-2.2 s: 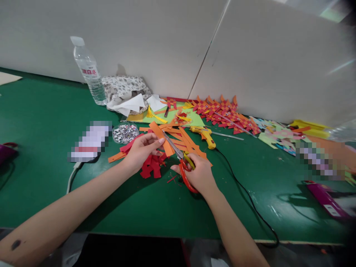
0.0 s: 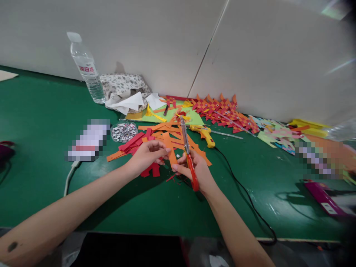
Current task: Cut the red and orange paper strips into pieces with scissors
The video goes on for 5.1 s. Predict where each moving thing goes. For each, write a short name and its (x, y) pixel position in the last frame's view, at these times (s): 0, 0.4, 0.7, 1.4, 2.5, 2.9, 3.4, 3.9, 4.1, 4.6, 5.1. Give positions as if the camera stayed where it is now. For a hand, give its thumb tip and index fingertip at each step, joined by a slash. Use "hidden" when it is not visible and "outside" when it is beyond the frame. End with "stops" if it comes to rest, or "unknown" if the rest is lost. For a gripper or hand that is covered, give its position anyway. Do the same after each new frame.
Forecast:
red and yellow scissors: (189, 156) (191, 155) (191, 155) (187, 156) (192, 148) (202, 149) (193, 152) stops
orange paper strip: (170, 151) (170, 151) (170, 151) (167, 153) (158, 159) stops
orange paper strip: hidden hidden hidden hidden (164, 139) (182, 154) (167, 150) (172, 167) (173, 167) (173, 164) (173, 159)
left hand: (174, 151)/(166, 150) (172, 151)/(165, 150) (173, 152)/(165, 151) (162, 134)/(160, 136) (156, 143)/(158, 141) (173, 152)/(173, 152) (168, 148)/(168, 146) (166, 153)/(176, 151) (163, 152)/(174, 149) (176, 159)/(174, 140) (175, 154)/(167, 156)
right hand: (172, 167)/(183, 160) (175, 165)/(184, 159) (174, 165)/(184, 159) (171, 171)/(182, 163) (194, 152)/(197, 150) (184, 155)/(197, 154) (174, 165)/(187, 159) (180, 156)/(186, 158) (173, 170)/(185, 160) (173, 171)/(185, 162) (177, 162)/(187, 160)

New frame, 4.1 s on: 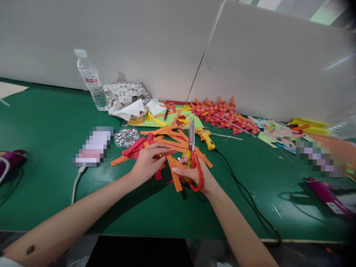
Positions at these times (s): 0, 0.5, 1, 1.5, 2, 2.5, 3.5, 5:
red and yellow scissors: (192, 156) (193, 157) (195, 155) (200, 153) (206, 151) (209, 150) (210, 148) (199, 154)
orange paper strip: (174, 169) (174, 166) (174, 162) (172, 154) (176, 150) (177, 151) (178, 150) (172, 177)
left hand: (164, 155)/(174, 152) (177, 162)/(174, 144) (175, 157)/(168, 159) (170, 147)/(169, 152) (167, 145)/(167, 146) (168, 146)/(166, 144) (168, 146)/(163, 147) (177, 172)/(175, 174)
right hand: (173, 172)/(185, 162) (174, 173)/(186, 165) (177, 164)/(187, 162) (180, 162)/(192, 158) (187, 155)/(197, 155) (190, 153)/(200, 154) (191, 152)/(201, 153) (179, 163)/(191, 159)

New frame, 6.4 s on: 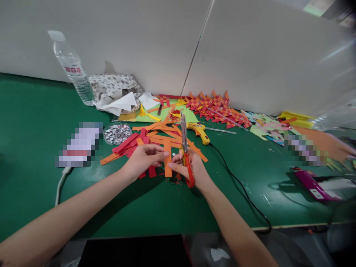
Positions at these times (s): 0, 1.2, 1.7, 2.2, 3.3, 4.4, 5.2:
red and yellow scissors: (186, 154) (175, 157) stops
orange paper strip: (168, 158) (154, 141) (155, 141) (156, 142) (161, 148) stops
left hand: (170, 154)/(166, 153) (154, 137)/(149, 138) (156, 138)/(151, 139) (156, 138)/(151, 140) (161, 142)/(156, 146) (156, 138)/(155, 138) (156, 138)/(154, 140)
right hand: (168, 164)/(180, 158) (167, 165)/(177, 156) (166, 166)/(178, 161) (166, 166)/(178, 163) stops

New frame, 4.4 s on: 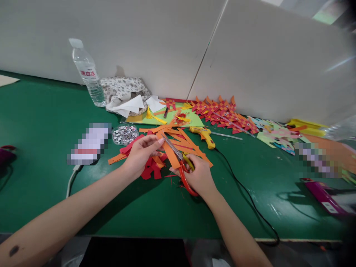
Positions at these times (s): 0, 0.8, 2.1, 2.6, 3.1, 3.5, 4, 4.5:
red and yellow scissors: (182, 161) (182, 162) (191, 157) (192, 157) (198, 154) (198, 152) (192, 147) (191, 147)
orange paper strip: (169, 151) (167, 152) (172, 160) (171, 156) (170, 151) (165, 147) (162, 138) (154, 145)
left hand: (164, 141)/(162, 141) (164, 141)/(161, 143) (173, 152)/(166, 150) (170, 148)/(164, 149) (166, 143)/(161, 144) (174, 157)/(172, 159) (169, 153)/(165, 143) (152, 143)/(143, 125)
right hand: (172, 168)/(184, 167) (176, 167)/(185, 169) (171, 171)/(184, 161) (172, 170)/(184, 162) (177, 164)/(189, 159) (177, 165)/(186, 159) (191, 153)/(195, 150) (191, 152)/(192, 151)

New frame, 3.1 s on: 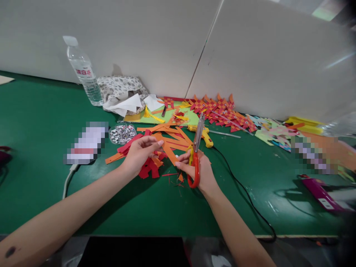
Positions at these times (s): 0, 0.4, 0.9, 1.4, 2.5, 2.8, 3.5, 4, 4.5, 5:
red and yellow scissors: (196, 152) (196, 150) (190, 145) (189, 146) (197, 151) (193, 156) (186, 160) (187, 158) stops
orange paper strip: (167, 149) (162, 146) (159, 137) (152, 144) hidden hidden hidden hidden hidden hidden
orange paper strip: hidden hidden hidden hidden (170, 150) (172, 161) (170, 151) (171, 157) stops
left hand: (163, 141)/(158, 143) (171, 155)/(169, 157) (166, 151)/(162, 142) (149, 141)/(140, 123) (165, 143)/(163, 147) (171, 153)/(168, 155) (170, 153)/(169, 150) (169, 152)/(167, 147) (174, 158)/(168, 153) (173, 155)/(168, 153)
right hand: (174, 163)/(187, 157) (175, 163)/(184, 158) (189, 152)/(193, 148) (189, 151)/(190, 149) (180, 156)/(191, 154) (175, 163)/(187, 160) (168, 175)/(180, 165) (169, 172)/(181, 163) (168, 168)/(180, 160) (170, 167)/(182, 161)

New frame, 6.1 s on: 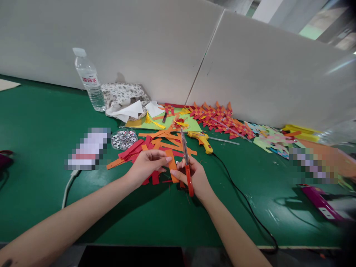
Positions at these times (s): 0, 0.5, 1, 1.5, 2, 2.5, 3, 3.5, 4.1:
red and yellow scissors: (187, 163) (187, 163) (185, 163) (187, 162) (187, 162) (186, 161) (188, 160) (192, 159) (197, 151)
orange paper strip: (172, 166) (169, 161) (171, 163) (171, 162) (171, 161) (169, 158) (169, 157) (168, 157) (149, 152)
left hand: (174, 160)/(168, 159) (168, 153)/(163, 153) (170, 155)/(165, 156) (170, 156)/(164, 155) (170, 156)/(165, 155) (167, 152)/(162, 153) (166, 151)/(161, 152) (166, 149)/(160, 151) (150, 140)/(148, 125)
right hand: (171, 174)/(182, 167) (172, 173)/(182, 166) (169, 177)/(181, 166) (171, 174)/(182, 165) (171, 174)/(182, 166) (171, 174)/(180, 165) (173, 171)/(182, 165) (175, 169)/(186, 164) (194, 159)/(198, 158)

